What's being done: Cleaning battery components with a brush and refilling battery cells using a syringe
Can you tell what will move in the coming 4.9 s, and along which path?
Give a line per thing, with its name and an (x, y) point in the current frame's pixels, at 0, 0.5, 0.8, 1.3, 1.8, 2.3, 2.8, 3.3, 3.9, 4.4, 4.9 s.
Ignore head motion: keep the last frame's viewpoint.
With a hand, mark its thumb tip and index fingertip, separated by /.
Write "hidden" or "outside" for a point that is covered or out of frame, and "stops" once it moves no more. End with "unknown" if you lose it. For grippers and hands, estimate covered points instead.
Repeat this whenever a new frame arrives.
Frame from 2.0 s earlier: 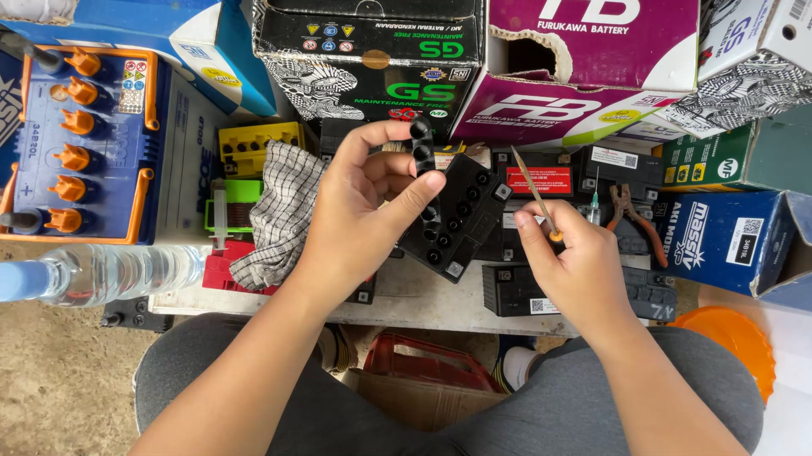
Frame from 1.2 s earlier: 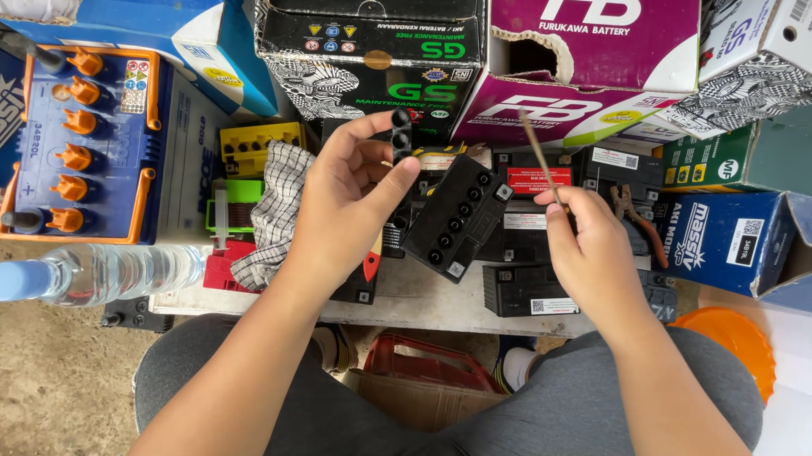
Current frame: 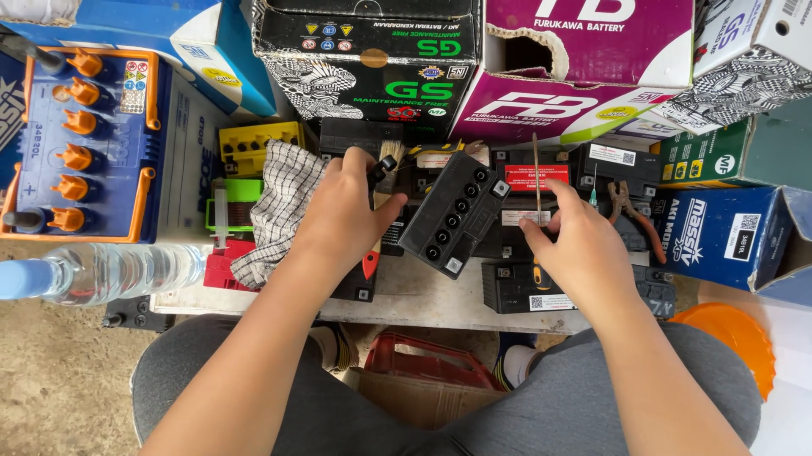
black battery cap strip: (378, 174) (376, 160) (334, 149) (441, 205) (447, 208) (481, 232) (489, 241) (487, 257) (459, 208) (468, 209) (478, 221)
screwdriver with black and orange handle: (538, 213) (566, 216) stops
wooden paintbrush with red tip: (377, 228) (379, 196) (396, 163) (512, 233) (645, 230) (664, 217) (678, 231) (661, 240) (587, 326) (570, 322) (639, 267)
left hand: (395, 202)/(367, 171) (391, 204)/(363, 167) (397, 162)/(350, 150) (504, 218)/(455, 204) (444, 178)/(485, 170) (481, 208)/(501, 182) (491, 223)/(494, 173) (499, 238)/(502, 181) (458, 186)/(455, 143) (465, 193)/(467, 154) (472, 204)/(492, 185)
right hand: (526, 226)/(548, 185) (535, 209)/(566, 169) (552, 205)/(572, 169) (510, 257)/(509, 237) (670, 237)/(674, 219) (690, 220)/(691, 211) (701, 241)/(719, 231) (670, 245)/(677, 233) (579, 326)/(571, 320) (556, 329)/(551, 320) (640, 274)/(644, 263)

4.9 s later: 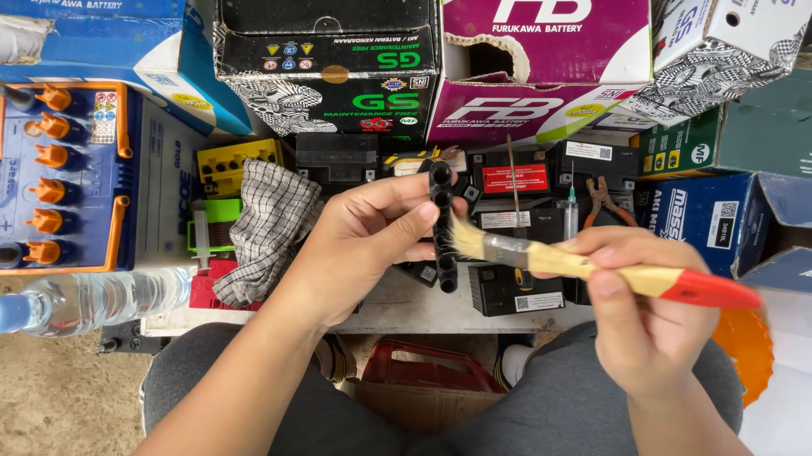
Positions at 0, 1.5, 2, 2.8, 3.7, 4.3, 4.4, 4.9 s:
black battery cap strip: (443, 228) (456, 255) (454, 256) (431, 228) (452, 252) (440, 236) stops
wooden paintbrush with red tip: (590, 267) (630, 245) (613, 239) (568, 291) (622, 239) (592, 268) (613, 249) (583, 270)
left hand: (434, 212)/(455, 191) (452, 240)/(469, 202) (449, 236)/(464, 201) (420, 208)/(435, 179) (445, 232)/(469, 198) (433, 222)/(442, 186) (437, 226)/(445, 185) (441, 227)/(440, 188)
right hand: (602, 272)/(606, 261) (658, 250)/(659, 233) (633, 246)/(638, 225) (580, 299)/(571, 291) (644, 252)/(645, 231) (610, 270)/(604, 261) (638, 257)/(634, 240) (603, 269)/(591, 262)

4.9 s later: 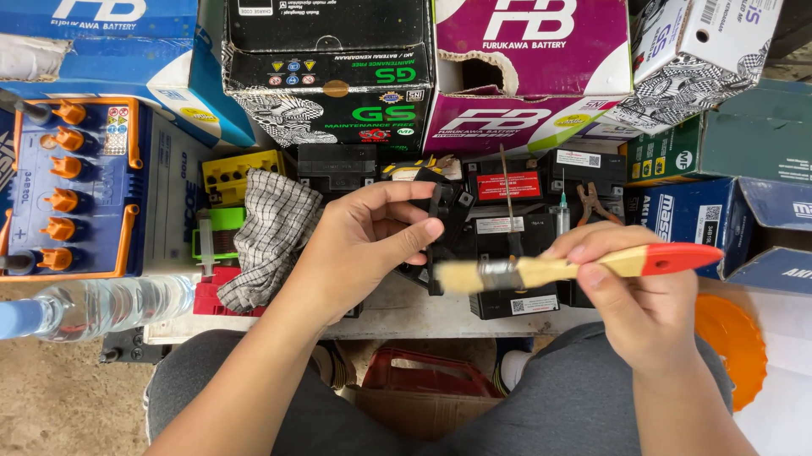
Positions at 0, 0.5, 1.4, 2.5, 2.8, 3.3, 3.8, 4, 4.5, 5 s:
black battery cap strip: (439, 241) (429, 226) (441, 256) (442, 227) (430, 237) (428, 237) (433, 233) (433, 231) (436, 250) (443, 247)
wooden paintbrush with red tip: (571, 267) (548, 283) (603, 239) (576, 244) (557, 259) (567, 260) (583, 255) (569, 242) (603, 263) (586, 264)
left hand: (436, 229)/(436, 192) (431, 224)/(428, 190) (455, 250)/(453, 210) (436, 236)/(440, 169) (424, 229)/(442, 164) (428, 229)/(442, 167) (433, 227)/(445, 169) (436, 227)/(444, 170) (440, 229)/(454, 198) (438, 222)/(455, 173)
right hand: (589, 266)/(578, 260) (560, 289)/(548, 282) (617, 249)/(619, 234) (583, 250)/(585, 241) (568, 262)/(568, 255) (578, 262)/(580, 253) (600, 255)/(599, 251) (579, 244)/(581, 237) (624, 269)/(632, 259) (597, 275)/(607, 265)

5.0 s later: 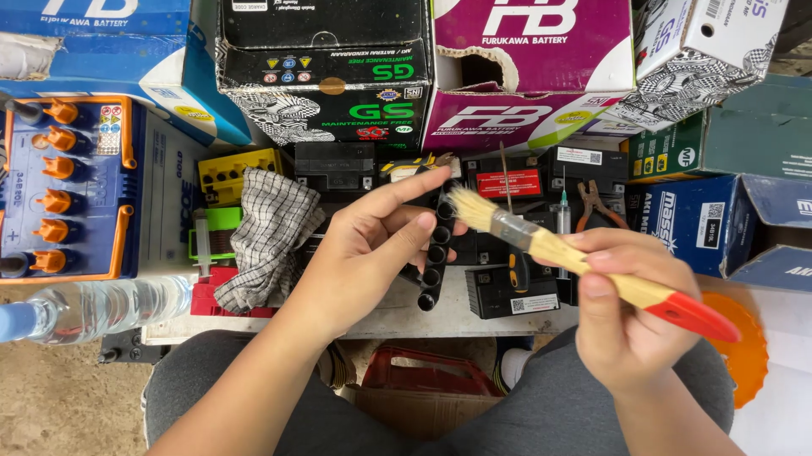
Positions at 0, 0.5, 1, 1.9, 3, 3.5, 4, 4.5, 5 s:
black battery cap strip: (439, 246) (433, 228) (435, 234) (428, 232) (445, 255) (440, 249) (438, 247) (439, 244) (438, 236)
wooden paintbrush with red tip: (584, 263) (562, 282) (572, 276) (565, 284) (608, 243) (611, 238) (602, 244) (607, 241) (615, 260)
left hand: (433, 221)/(451, 171) (428, 224)/(431, 159) (432, 227)/(444, 165) (435, 231)/(435, 190) (447, 247)/(464, 198) (438, 236)/(459, 196) (439, 233)/(455, 193) (445, 240)/(453, 192) (449, 247)/(448, 191)
right hand: (595, 275)/(606, 265) (567, 289)/(565, 281) (574, 277)/(572, 272) (567, 290)/(563, 282) (613, 252)/(624, 242) (620, 244)/(629, 236) (610, 249)/(618, 239) (618, 247)/(625, 237) (638, 267)/(645, 256)

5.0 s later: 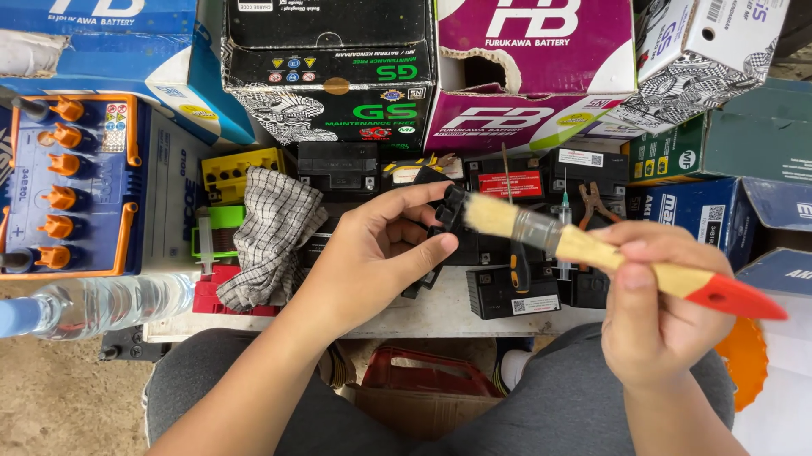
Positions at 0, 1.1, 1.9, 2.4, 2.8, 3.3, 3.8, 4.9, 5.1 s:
black battery cap strip: (439, 234) (423, 232) (421, 234) (423, 234) (424, 234) (446, 226) (439, 221) (450, 251) (459, 264)
wooden paintbrush with red tip: (615, 258) (592, 253) (592, 228) (578, 235) (585, 235) (589, 222) (599, 241) (586, 254) (614, 238)
left hand: (450, 245)/(449, 190) (439, 244)/(446, 177) (433, 241)/(436, 163) (442, 247)/(439, 163) (444, 250)/(438, 157) (452, 248)/(428, 154) (433, 217)/(437, 164) (445, 237)/(462, 187) (457, 250)/(475, 197)
right hand: (638, 265)/(645, 254) (607, 254)/(609, 251) (591, 228)/(591, 218) (585, 234)/(580, 224) (603, 236)/(598, 223) (611, 221)/(600, 211) (627, 243)/(615, 229) (597, 259)/(595, 250) (624, 246)/(635, 233)

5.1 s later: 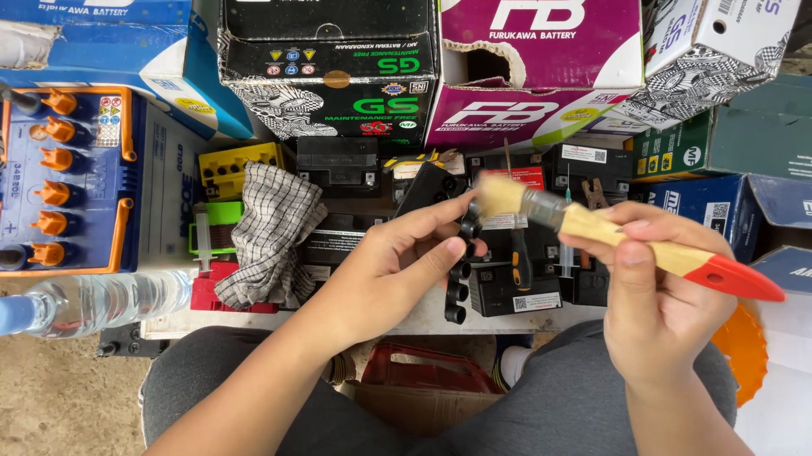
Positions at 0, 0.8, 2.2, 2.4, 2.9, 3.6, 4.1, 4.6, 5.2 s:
black battery cap strip: (461, 262) (431, 218) (442, 253) (432, 239) (398, 207) (321, 187) hidden hidden (333, 173)
wooden paintbrush with red tip: (619, 237) (581, 282) (616, 221) (577, 254) (516, 294) (588, 230) (592, 216) (599, 205) (555, 185)
left hand: (459, 248)/(478, 194) (433, 214)/(433, 160) (440, 243)/(455, 202) (424, 224)/(451, 190) (397, 204)/(413, 174) (329, 199)/(329, 150) (333, 171)/(340, 135) (346, 170)/(347, 124) (409, 315)/(400, 184)
right hand: (630, 245)/(640, 231) (591, 290)/(590, 284) (625, 224)/(627, 213) (577, 262)/(578, 251) (525, 307)/(517, 293) (598, 227)/(595, 221) (596, 215)/(592, 206) (604, 208)/(604, 196) (554, 185)/(552, 176)

